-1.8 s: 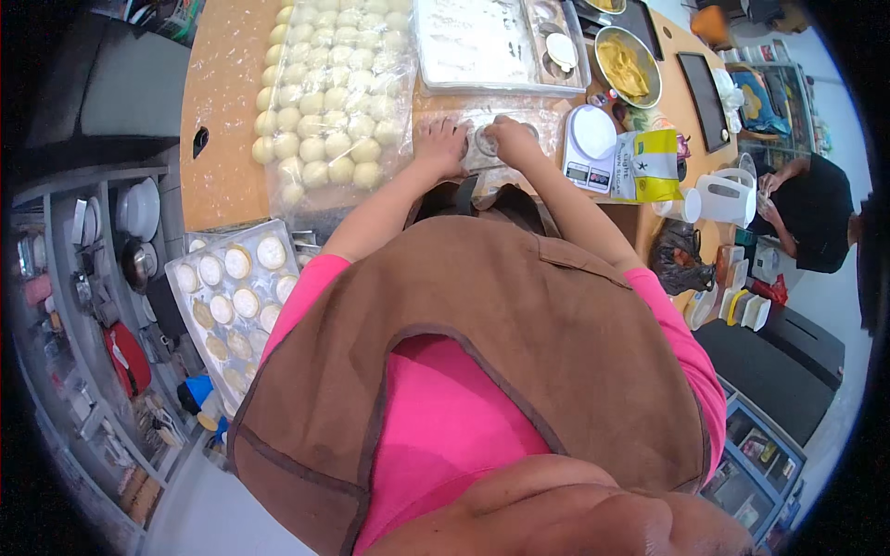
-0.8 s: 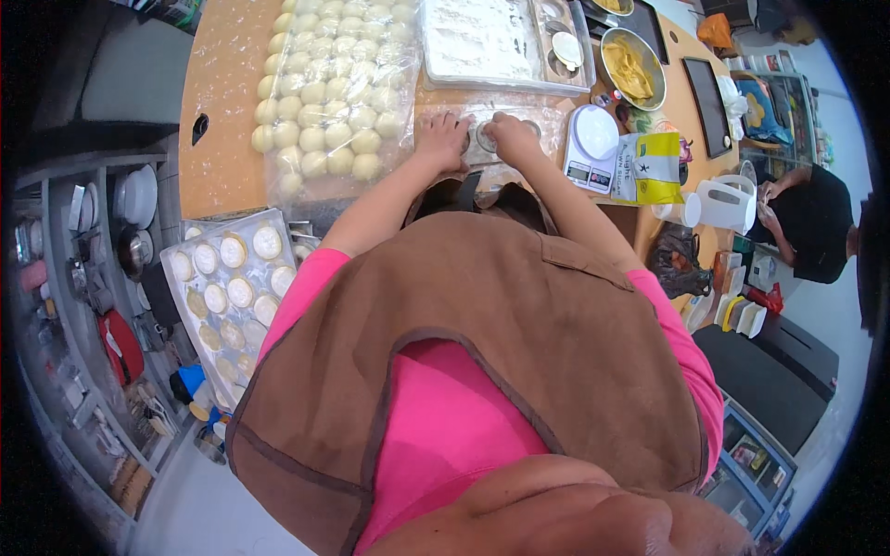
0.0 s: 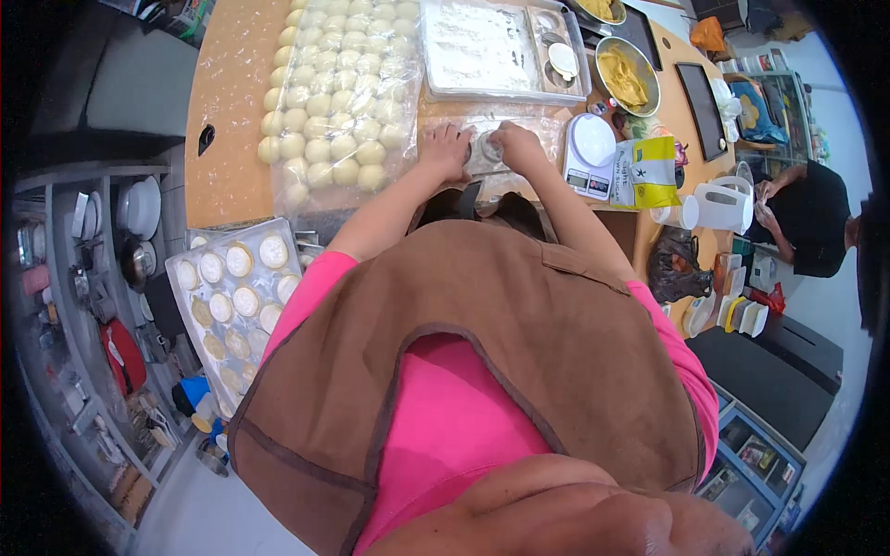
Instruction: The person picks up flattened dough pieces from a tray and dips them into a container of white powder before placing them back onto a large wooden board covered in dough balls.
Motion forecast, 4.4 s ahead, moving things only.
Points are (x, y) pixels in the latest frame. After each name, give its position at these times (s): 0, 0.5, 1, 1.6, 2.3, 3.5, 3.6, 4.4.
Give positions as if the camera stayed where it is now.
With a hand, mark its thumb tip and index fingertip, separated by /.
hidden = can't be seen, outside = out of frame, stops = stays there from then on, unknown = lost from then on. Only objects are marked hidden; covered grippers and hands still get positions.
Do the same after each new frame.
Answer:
clear dough mold plate with round holes: (501, 145) (499, 146) (503, 128) (343, 245) (269, 372) (350, 462) (349, 462) (343, 460)
small clear round dough press: (494, 145) (507, 135) (589, 117) (542, 142) stops
flattened floured dough disc: (487, 147) (487, 147) (487, 147) (487, 147) (481, 146) (207, 298) stops
left hand: (467, 174)/(471, 124) (466, 176)/(469, 125) (472, 169)/(461, 116) (402, 270)/(343, 273) (325, 361)/(285, 383) (378, 442)/(368, 463) stops
right hand: (504, 144)/(492, 140) (516, 136)/(505, 127) (586, 122)/(590, 106) (491, 170)/(476, 136) (490, 139)/(482, 131) (197, 302)/(194, 293) stops

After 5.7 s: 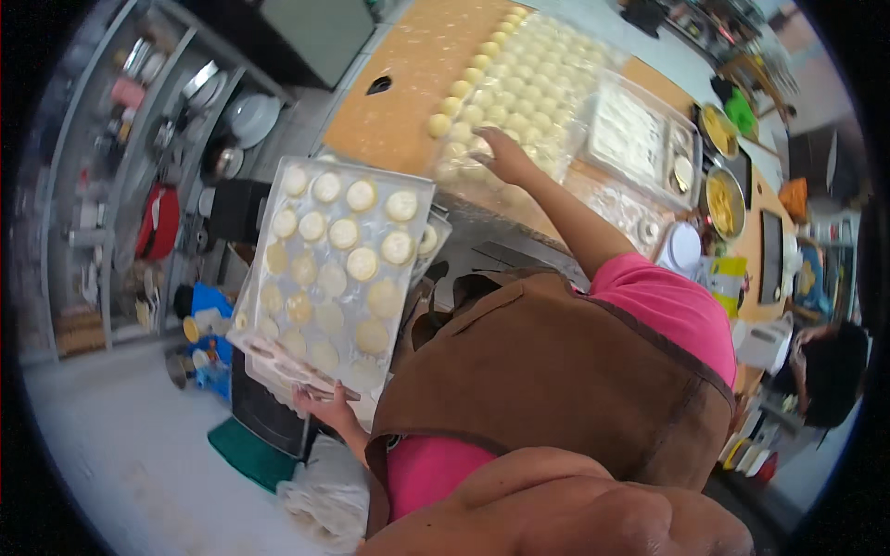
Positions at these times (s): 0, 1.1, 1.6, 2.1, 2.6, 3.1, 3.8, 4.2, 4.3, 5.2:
clear dough mold plate with round holes: (295, 370) (599, 223) (590, 231) stops
small clear round dough press: (649, 229) (671, 231) hidden hidden hidden hidden hidden hidden hidden hidden
pale yellow dough ball: (439, 125) (439, 125) (439, 125) (439, 125) (439, 125) (437, 130) (444, 114) (461, 72) (525, 63) (597, 149)
left hand: (338, 378)/(297, 379) (582, 249)/(583, 209) (467, 155)/(437, 138) (445, 183)/(426, 166) (451, 181)/(447, 176) (458, 185)/(451, 178) (464, 201)/(455, 188) (465, 200)/(458, 187) (465, 199)/(459, 186) (505, 215)/(500, 202)
right hand: (471, 153)/(474, 126) (659, 230)/(656, 217) (600, 179)/(597, 159) (460, 102)/(452, 103) (480, 112)/(479, 110) (444, 143)/(428, 123) (435, 125)/(425, 111) (464, 80)/(464, 59) (522, 71)/(526, 51) (611, 165)/(616, 148)

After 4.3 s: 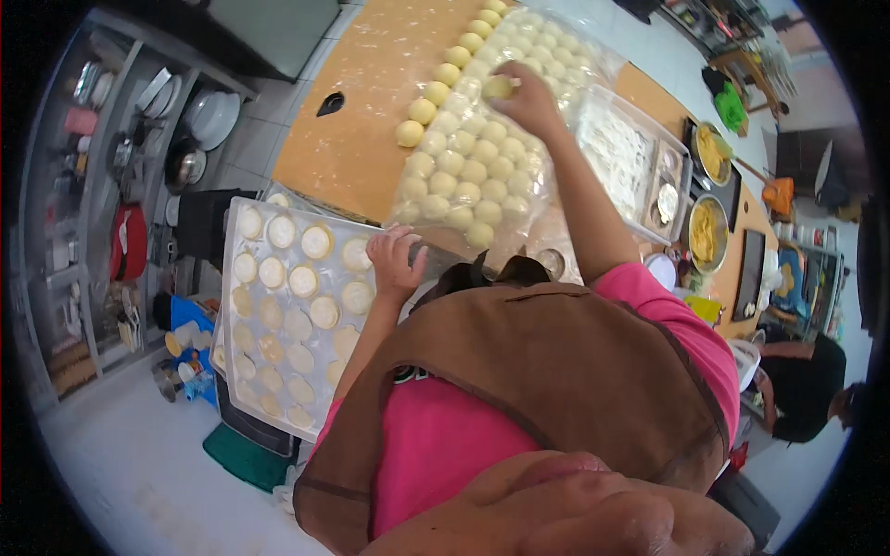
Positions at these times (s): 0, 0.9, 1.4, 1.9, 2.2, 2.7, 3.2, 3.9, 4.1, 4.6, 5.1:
pale yellow dough ball: (498, 88) (576, 167) (569, 168) (605, 180) (615, 190) (597, 184) (639, 139) stops
pale yellow dough ball: (410, 133) (410, 133) (410, 133) (410, 133) (410, 133) (410, 133) (410, 133) (410, 133) (407, 132) (402, 128) (460, 89)
left hand: (424, 247)/(417, 235) (465, 267)/(460, 255) (456, 271)/(450, 261) (448, 273)/(444, 262) (455, 267)/(450, 256) (452, 269)/(447, 259) (439, 277)/(434, 266) (411, 281)/(403, 273) (392, 296)/(382, 289) (390, 286)/(380, 279) (396, 270)/(388, 262)
right hand: (494, 98)/(501, 72) (589, 185)/(596, 167) (572, 166)/(568, 153) (595, 186)/(614, 163) (604, 187)/(609, 178) (596, 189)/(592, 172) (631, 133)/(637, 123) (415, 127)/(398, 118) (402, 134)/(390, 130) (404, 135)/(389, 126) (472, 100)/(466, 75)

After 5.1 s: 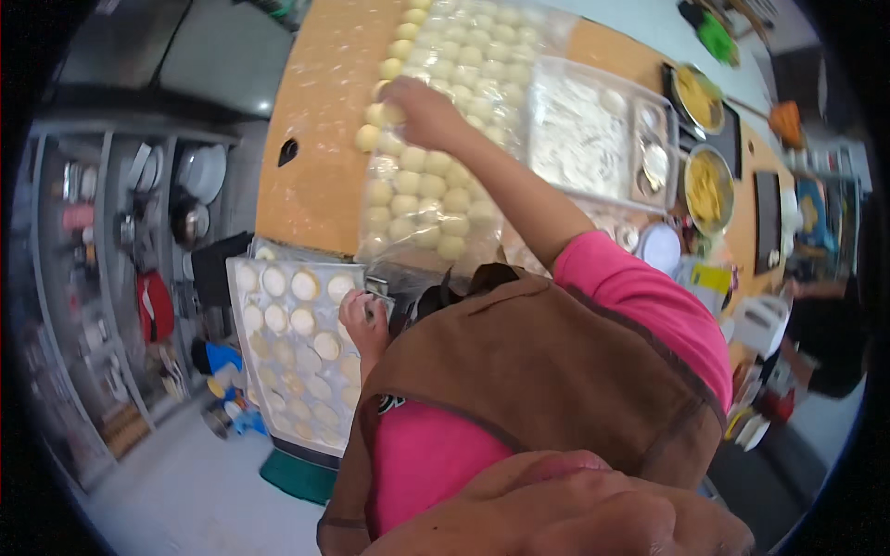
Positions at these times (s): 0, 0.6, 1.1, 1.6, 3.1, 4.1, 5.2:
pale yellow dough ball: (394, 111) (547, 160) (559, 149) (565, 157) (617, 128) stops
pale yellow dough ball: (369, 138) (369, 138) (369, 138) (369, 138) (373, 134) (363, 129) (545, 161)
left hand: (379, 299)/(370, 293) (425, 272)/(419, 262) (425, 280)/(418, 270) (423, 280)/(417, 271) (387, 309)/(378, 304) (385, 297)/(376, 292) (420, 275)/(414, 268)
right hand: (405, 122)/(390, 99) (565, 181)/(584, 150) (558, 153)/(556, 141) (562, 164)/(559, 150) (364, 140)/(349, 137) (354, 132)/(337, 129) (565, 182)/(586, 161)

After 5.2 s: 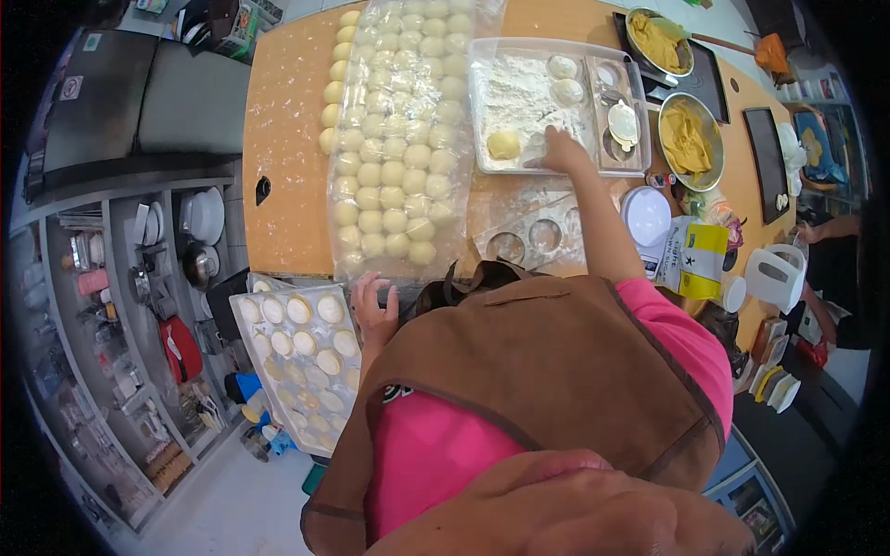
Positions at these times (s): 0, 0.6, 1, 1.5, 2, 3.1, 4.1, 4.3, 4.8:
pale yellow dough ball: (503, 145) (500, 138) (526, 132) (567, 124) stops
pale yellow dough ball: (330, 140) (330, 140) (330, 140) (330, 140) (330, 140) (321, 129) (496, 134) (503, 135) (536, 148)
left hand: (392, 286)/(385, 281) (395, 293)/(388, 288) (393, 296)/(385, 291) (397, 294)/(389, 290) (396, 302)/(387, 299) (373, 317)/(366, 315) (395, 306)/(388, 302) (404, 308)/(397, 303) (407, 303)/(401, 299)
right hand: (528, 162)/(546, 134) (510, 131)/(500, 117) (520, 146)/(519, 125) (573, 128)/(564, 105) (468, 103)/(461, 76) (320, 130)/(304, 129) (496, 137)/(491, 112) (511, 129)/(503, 119) (538, 144)/(529, 133)

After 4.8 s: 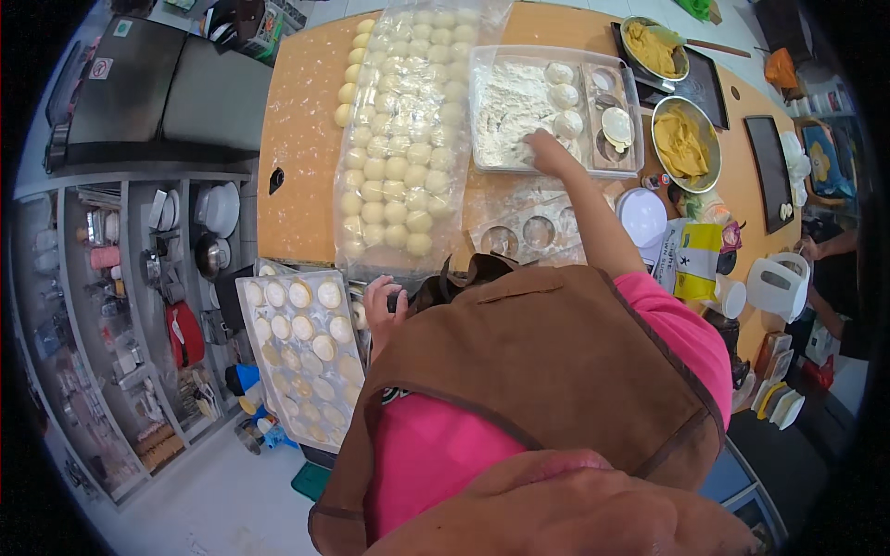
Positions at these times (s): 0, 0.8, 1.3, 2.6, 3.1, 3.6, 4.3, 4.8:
pale yellow dough ball: (534, 150) hidden hidden hidden (571, 147) (571, 147) (571, 147) hidden
pale yellow dough ball: (343, 115) (343, 115) (349, 113) (519, 138) (511, 128) (527, 146) (538, 69) hidden
left hand: (402, 290)/(396, 284) (403, 297)/(395, 293) (382, 314)/(373, 312) (399, 308)/(392, 303) (405, 308)/(399, 305) (410, 313)/(404, 311) (408, 317)/(400, 312) (400, 320)/(392, 317)
right hand: (537, 147)/(529, 136) (518, 122)/(511, 102) (354, 111)/(336, 106) (520, 134)/(510, 113) (515, 127)/(503, 121) (535, 142)/(523, 131) (541, 70)/(533, 55) (360, 82)/(344, 71)

